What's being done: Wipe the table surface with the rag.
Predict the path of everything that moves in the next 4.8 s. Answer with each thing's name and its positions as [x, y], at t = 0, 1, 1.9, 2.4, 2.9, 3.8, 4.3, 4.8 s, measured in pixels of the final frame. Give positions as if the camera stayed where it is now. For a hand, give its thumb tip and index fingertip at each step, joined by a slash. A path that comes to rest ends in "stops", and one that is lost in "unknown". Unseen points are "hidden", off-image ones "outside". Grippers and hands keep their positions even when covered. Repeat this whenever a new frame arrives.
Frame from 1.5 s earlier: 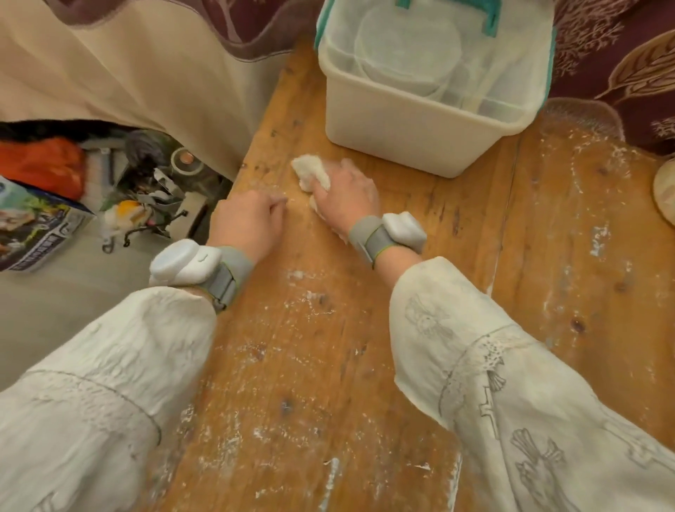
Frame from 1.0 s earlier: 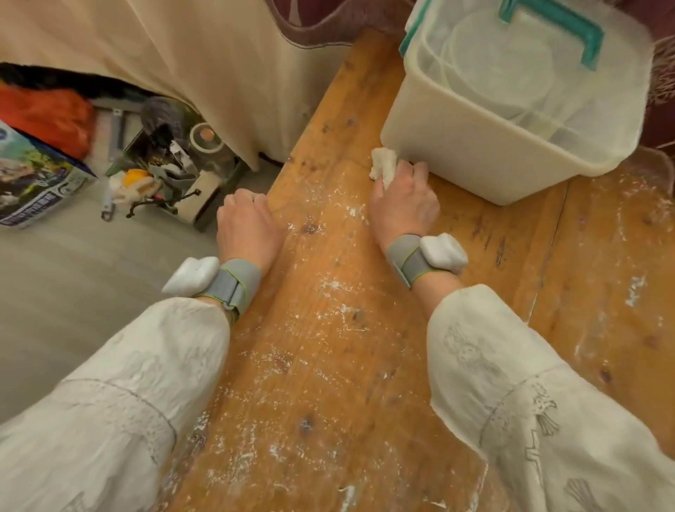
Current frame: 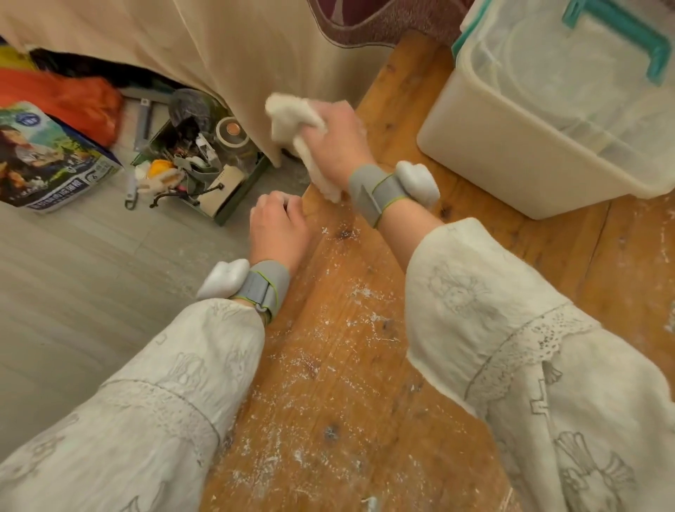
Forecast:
white rag: [297, 129] [404, 195] [467, 342] [524, 366] [507, 391] [514, 370] [451, 268] [329, 220]
left hand: [289, 195]/[295, 203] [272, 228]/[276, 194] [415, 352]/[426, 302] [414, 350]/[424, 305] [411, 347]/[425, 303] [369, 316]/[385, 283] [265, 260]/[258, 240] [252, 264]/[262, 238]
right hand: [308, 128]/[294, 114] [407, 187]/[405, 151] [477, 355]/[483, 317] [529, 368]/[541, 341] [504, 389]/[532, 345] [512, 368]/[541, 334] [454, 267]/[469, 247] [331, 223]/[338, 194]

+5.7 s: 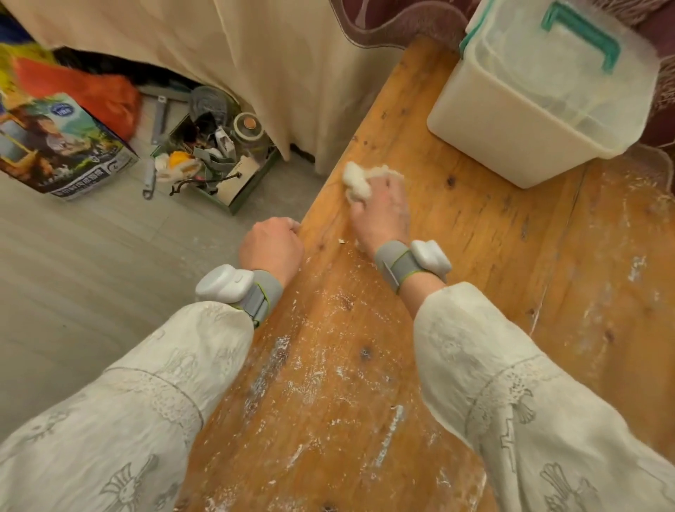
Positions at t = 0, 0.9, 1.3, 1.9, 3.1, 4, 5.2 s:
white rag: [363, 183] [489, 309] [368, 251] [316, 214] [364, 240] [534, 282] [502, 399]
left hand: [281, 230]/[297, 220] [290, 281]/[289, 247] [281, 267]/[280, 244] [247, 264]/[280, 257] [305, 252]/[299, 264] [449, 309]/[457, 293] [441, 405]/[447, 396]
right hand: [358, 193]/[368, 177] [482, 322]/[502, 304] [371, 253]/[378, 226] [322, 212]/[326, 190] [366, 239]/[368, 224] [535, 282]/[547, 268] [505, 398]/[506, 380]

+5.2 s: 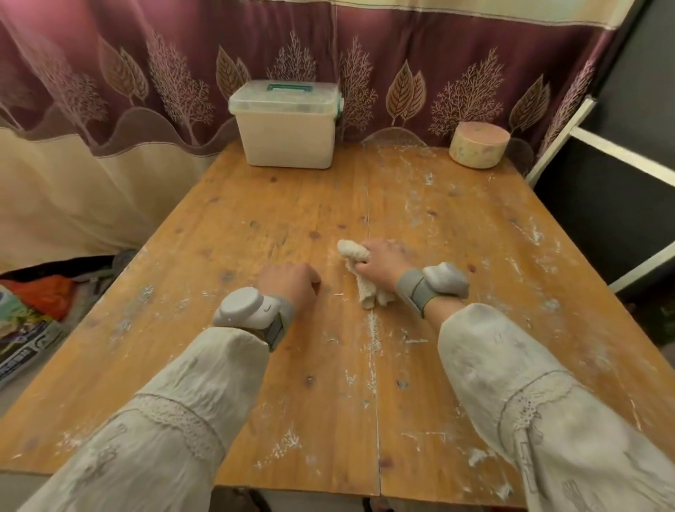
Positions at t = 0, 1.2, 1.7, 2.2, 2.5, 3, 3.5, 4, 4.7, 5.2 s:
white rag: [362, 269] [368, 276] [286, 294] [300, 294] [295, 292] [296, 284] [238, 246] [144, 253] [304, 271] [250, 304]
left hand: [303, 283]/[317, 287] [284, 279]/[296, 272] [220, 274]/[237, 283] [216, 285]/[238, 286] [217, 293]/[239, 277] [200, 276]/[215, 266] [120, 301]/[112, 297] [120, 298]/[127, 304] [116, 300]/[120, 308] [113, 301]/[114, 306]
right hand: [355, 260]/[358, 256] [356, 265]/[358, 264] [274, 261]/[275, 267] [290, 286]/[297, 269] [289, 303]/[288, 263] [288, 279]/[303, 267] [223, 237]/[234, 219] [142, 254]/[157, 243] [293, 264]/[293, 241] [239, 302]/[230, 272]

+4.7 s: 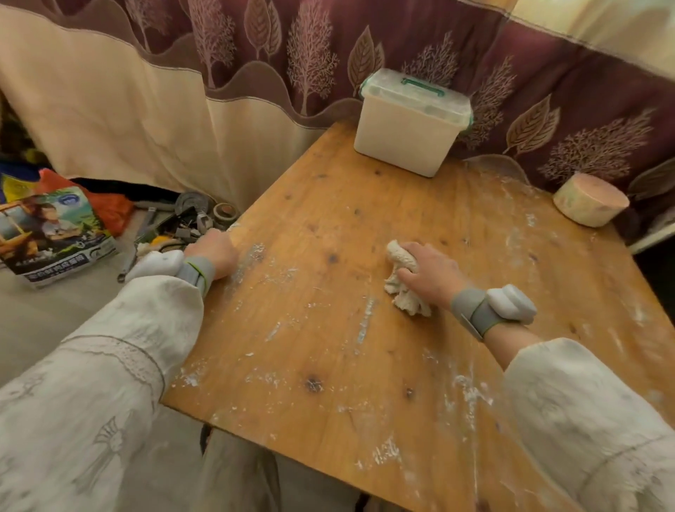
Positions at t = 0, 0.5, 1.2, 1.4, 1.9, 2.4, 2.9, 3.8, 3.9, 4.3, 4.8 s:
white rag: [404, 278] [349, 294] [260, 214] [214, 230] [347, 243] [453, 313] [471, 414] [474, 441] [479, 453] outside [482, 479]
left hand: [220, 248]/[217, 255] [218, 248]/[213, 252] [207, 262]/[192, 259] [178, 262]/[176, 273] [239, 268]/[255, 258] [387, 326]/[402, 311] [397, 359]/[396, 340] [386, 357]/[398, 348] stops
right hand: [398, 268]/[399, 244] [342, 289]/[336, 255] [251, 207]/[258, 188] [211, 229]/[213, 211] [339, 232]/[340, 231] [456, 307]/[450, 286] [456, 398]/[459, 390] [459, 416]/[455, 412] [456, 429]/[472, 438] outside [466, 451]/[464, 451]

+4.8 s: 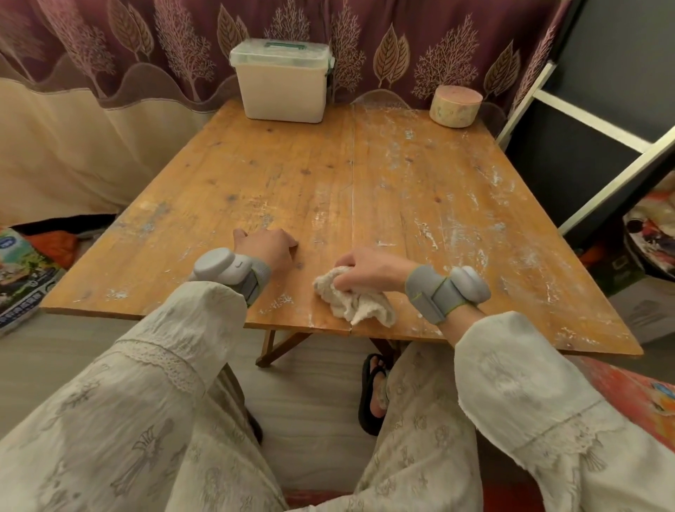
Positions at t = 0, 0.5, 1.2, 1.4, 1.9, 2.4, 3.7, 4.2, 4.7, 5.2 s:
white rag: [353, 299] [333, 277] [313, 317] [339, 252] [219, 249] [221, 251] [211, 227] [147, 224] [148, 191] [248, 251]
left hand: [275, 245]/[295, 246] [260, 238]/[283, 241] [238, 245]/[256, 242] [220, 239]/[242, 233] [148, 239]/[158, 251] [150, 229]/[159, 240] [99, 234]/[93, 247] [93, 239]/[106, 255] [97, 234]/[92, 246] [90, 242]/[94, 258]
right hand: [335, 282]/[341, 287] [321, 261]/[324, 267] [291, 304]/[272, 310] [326, 235]/[316, 232] [213, 230]/[221, 226] [218, 232]/[231, 228] [202, 223]/[208, 203] [131, 222]/[144, 210] [136, 188]/[145, 180] [239, 250]/[244, 245]

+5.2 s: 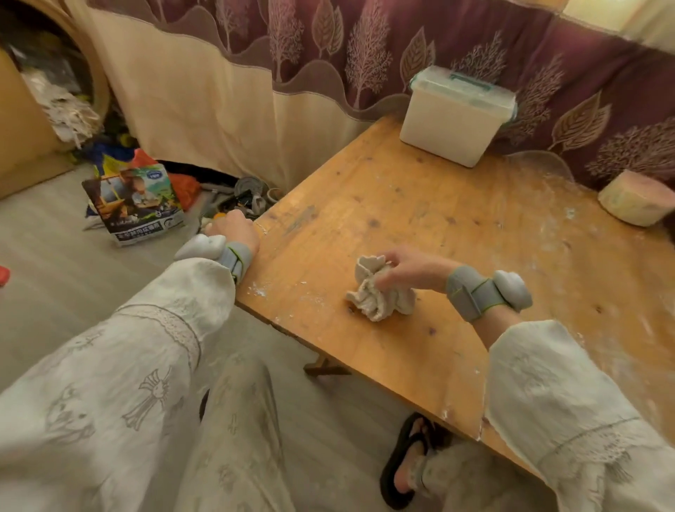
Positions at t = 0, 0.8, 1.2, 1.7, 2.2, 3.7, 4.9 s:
white rag: [379, 289] [256, 230] [284, 216] [308, 240] [317, 311] [305, 215] [294, 280]
left hand: [242, 223]/[236, 236] [222, 238]/[226, 249] [220, 239]/[232, 247] [214, 233]/[225, 240] [211, 240]/[212, 247] [203, 209]/[221, 209] [266, 217]/[271, 212]
right hand: [373, 286]/[374, 279] [251, 231]/[259, 223] [270, 210]/[275, 209] [297, 227]/[292, 218] [299, 312]/[290, 282] [302, 199]/[316, 190] [291, 285]/[287, 270]

